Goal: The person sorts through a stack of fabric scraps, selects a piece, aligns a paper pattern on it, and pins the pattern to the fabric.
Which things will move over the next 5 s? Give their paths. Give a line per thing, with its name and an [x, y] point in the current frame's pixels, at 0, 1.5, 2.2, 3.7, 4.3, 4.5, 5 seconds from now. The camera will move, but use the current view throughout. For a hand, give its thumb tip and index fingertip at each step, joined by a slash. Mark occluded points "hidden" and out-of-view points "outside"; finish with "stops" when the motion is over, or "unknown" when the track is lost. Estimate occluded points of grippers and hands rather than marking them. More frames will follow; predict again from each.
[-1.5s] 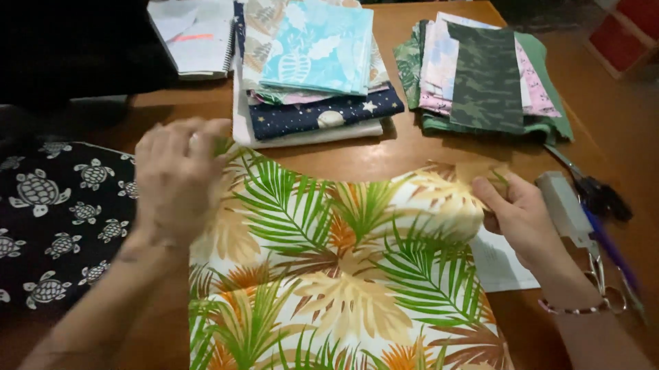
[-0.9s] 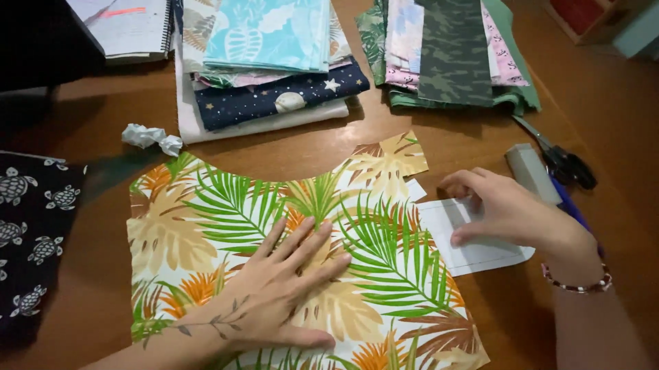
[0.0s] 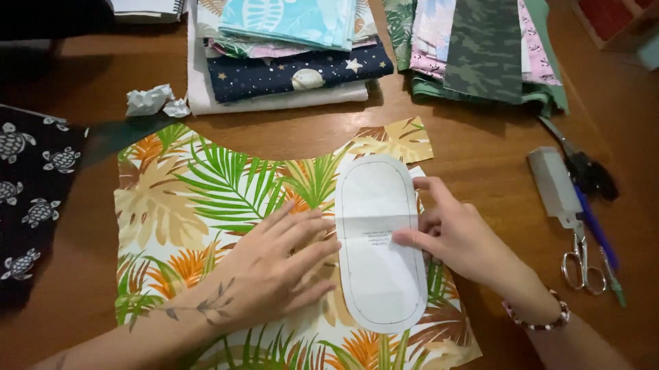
tropical leaf print fabric: [288, 257] [285, 250] [279, 243] [248, 325] [302, 356] [272, 289] [286, 302]
oval white paper pattern: [379, 243] [384, 251] [378, 240] [487, 214] [482, 198] stops
left hand: [338, 292]/[342, 243] [338, 333]/[361, 256] [324, 334]/[353, 249] outside outside outside outside
right hand: [396, 238]/[407, 186] [371, 274]/[361, 226] [364, 281]/[352, 216] [460, 227]/[454, 153] [406, 309]/[398, 298] [401, 285]/[409, 291] [395, 273]/[424, 297]

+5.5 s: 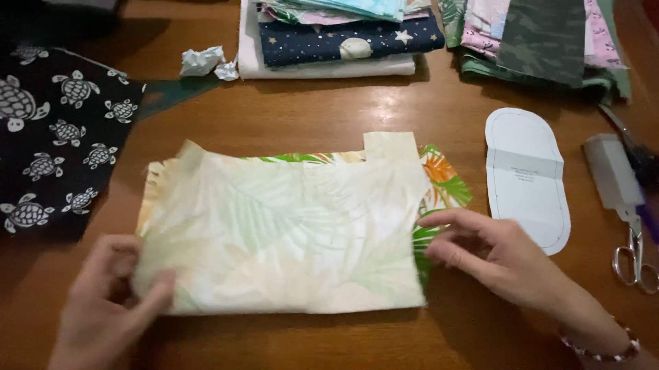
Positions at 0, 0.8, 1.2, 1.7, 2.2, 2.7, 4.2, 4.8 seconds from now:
tropical leaf print fabric: [293, 231] [271, 225] [321, 274] [340, 249] [343, 244] [333, 244] [348, 245] [348, 241]
oval white paper pattern: [526, 179] [526, 179] [526, 179] [542, 179] [533, 133] [356, 264] [510, 156] [503, 156]
white paper strip: hidden [454, 167] [462, 116] [459, 111] stops
left hand: [172, 281]/[147, 261] [242, 300]/[260, 274] [247, 285]/[258, 306] [323, 279]/[336, 194] [324, 286]/[338, 183] [321, 260]/[309, 152] outside/[365, 333] [375, 356]/[371, 357]
right hand: [437, 251]/[421, 226] [459, 217]/[471, 188] [481, 162]/[500, 122] [527, 185]/[571, 165] [583, 129]/[603, 95] [374, 234]/[371, 220] [516, 137]/[510, 108] [511, 137]/[506, 111]

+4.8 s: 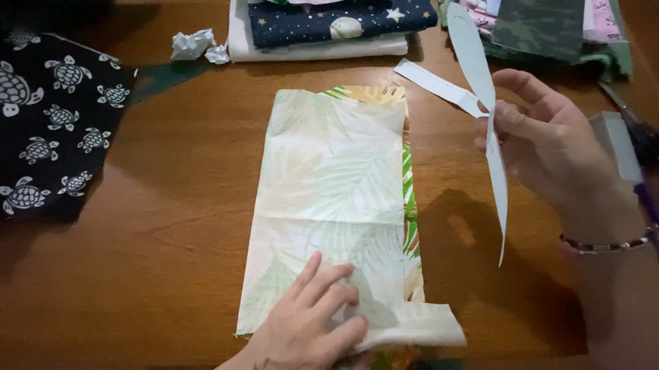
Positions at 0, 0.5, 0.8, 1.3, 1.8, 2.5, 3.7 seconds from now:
tropical leaf print fabric: [335, 216] [305, 211] [256, 191] [287, 185] [329, 192] [320, 224] [285, 231]
oval white paper pattern: [491, 128] [493, 154] [391, 224] [439, 209] [350, 224] [498, 177] [478, 194]
left hand: [359, 326]/[356, 327] [182, 247]/[197, 215] [62, 277]/[42, 236] [248, 303]/[264, 270] [312, 320]/[344, 299] [164, 344]/[173, 329] [136, 172]/[129, 181]
right hand: [499, 109]/[495, 83] [472, 130]/[468, 97] [399, 183]/[384, 166] [451, 168]/[429, 151] [360, 178]/[340, 168] [501, 154]/[502, 115] [428, 203]/[444, 234]

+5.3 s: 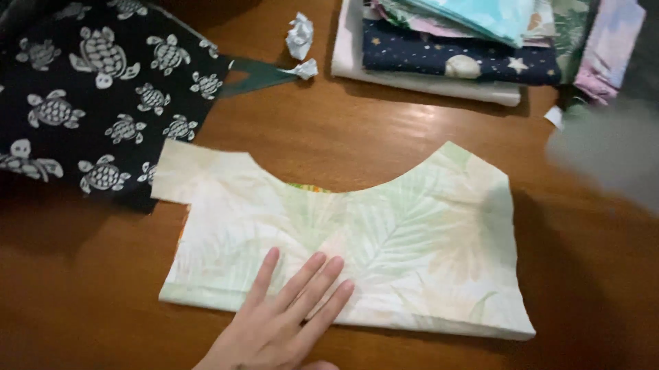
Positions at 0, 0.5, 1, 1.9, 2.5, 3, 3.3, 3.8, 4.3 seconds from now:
tropical leaf print fabric: [345, 252] [424, 241] [433, 228] [433, 228] [433, 228] [433, 228] [433, 228] [433, 228] [423, 226]
oval white paper pattern: hidden [375, 234] [376, 219] [380, 210] [382, 202] [388, 200] [382, 200] [380, 206] [379, 213]
left hand: [348, 369]/[352, 283] [414, 366]/[400, 293] [387, 331]/[405, 250] [365, 267]/[399, 242] [388, 307]/[406, 232] [375, 271]/[408, 234] [383, 311]/[408, 233] [375, 252]/[377, 191] [299, 144]/[280, 112]

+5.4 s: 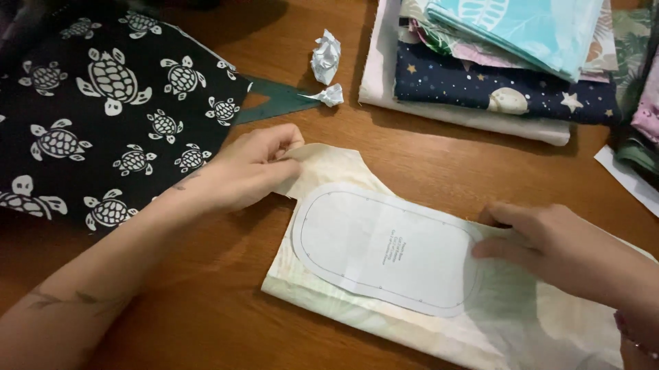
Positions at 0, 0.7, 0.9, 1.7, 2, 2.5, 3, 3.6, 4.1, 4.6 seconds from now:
tropical leaf print fabric: [432, 267] [434, 274] [434, 275] [451, 283] [451, 283] [451, 283] [451, 283] [451, 283] [451, 283] [454, 318]
oval white paper pattern: [386, 250] [390, 240] [387, 241] [387, 244] [388, 249] [395, 253] [407, 255] [407, 258] [402, 266] [410, 285]
left hand: [294, 168]/[285, 166] [401, 315]/[416, 254] [397, 344]/[417, 266] [398, 340]/[416, 271] [399, 343]/[415, 276] [385, 285]/[406, 263] [396, 304]/[429, 253] [399, 306]/[428, 257] [399, 321]/[427, 264] [420, 322]/[435, 290]
right hand: [476, 251]/[486, 250] [469, 246]/[479, 246] [470, 249]/[473, 235] [466, 257]/[457, 210] [436, 320]/[419, 254] [433, 328]/[425, 273] [415, 331]/[432, 248] [423, 321]/[438, 241] [432, 308]/[447, 232] [452, 283]/[447, 264]

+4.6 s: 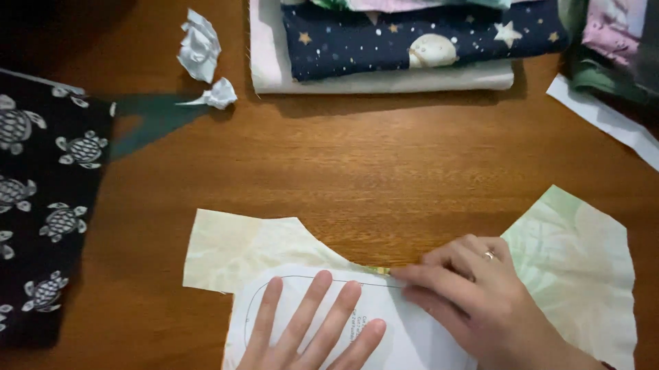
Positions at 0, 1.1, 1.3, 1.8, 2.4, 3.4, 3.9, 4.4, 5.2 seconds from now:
oval white paper pattern: [350, 319] [343, 328] [352, 329] [366, 339] [380, 354] [378, 349] [373, 363] stops
translucent plastic pin case: hidden hidden hidden outside outside outside outside [435, 356] [437, 343]
translucent pin case lid with hang tab: hidden hidden hidden outside outside outside outside outside [603, 152]
left hand: [375, 351]/[380, 318] [361, 368]/[371, 328] outside/[374, 325] outside/[378, 330] outside outside outside/[463, 355] outside outside/[412, 361]
right hand: [407, 289]/[397, 271] [380, 360]/[375, 292] [380, 358]/[370, 300] outside/[431, 305] outside/[462, 314] outside outside outside [624, 189]/outside

